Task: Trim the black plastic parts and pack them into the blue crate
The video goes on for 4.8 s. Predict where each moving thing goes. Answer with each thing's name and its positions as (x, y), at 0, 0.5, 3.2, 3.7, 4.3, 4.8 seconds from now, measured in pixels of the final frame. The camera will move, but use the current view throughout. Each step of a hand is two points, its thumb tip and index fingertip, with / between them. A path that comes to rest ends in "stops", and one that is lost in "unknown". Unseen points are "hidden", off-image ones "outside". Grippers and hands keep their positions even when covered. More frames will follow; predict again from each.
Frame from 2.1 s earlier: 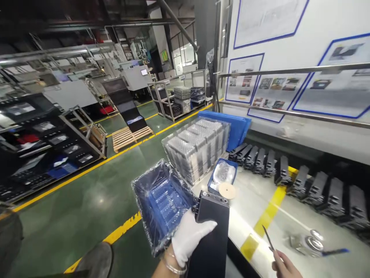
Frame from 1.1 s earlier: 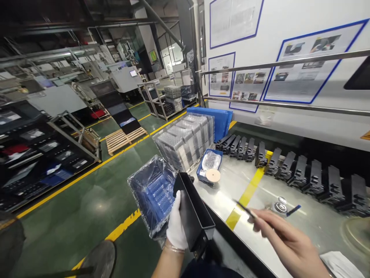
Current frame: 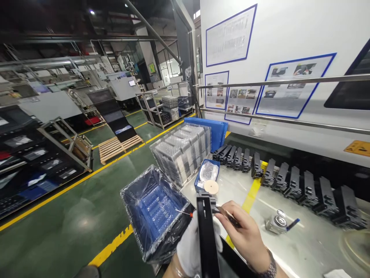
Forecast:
black plastic housing part: (195, 236) (201, 244) hidden hidden (202, 245) (200, 240)
metal trimming knife: (227, 214) (240, 218) (243, 215) (241, 204) (242, 207) (216, 223)
right hand: (216, 215)/(220, 226) (238, 224)/(239, 225) (250, 219)/(241, 221) (238, 211)/(227, 213) (245, 211)/(238, 210) (223, 230)/(213, 220)

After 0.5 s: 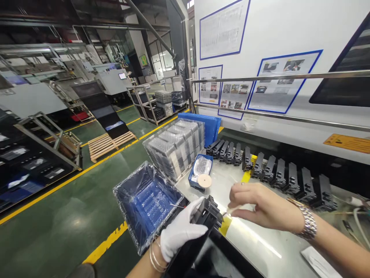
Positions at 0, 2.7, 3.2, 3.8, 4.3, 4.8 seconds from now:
metal trimming knife: (232, 209) (236, 206) (234, 196) (235, 198) (210, 214) (219, 211)
right hand: (231, 214)/(231, 216) (242, 210)/(234, 211) (231, 203)/(221, 205) (237, 202)/(231, 201) (216, 221)/(207, 212) (225, 217)/(215, 210)

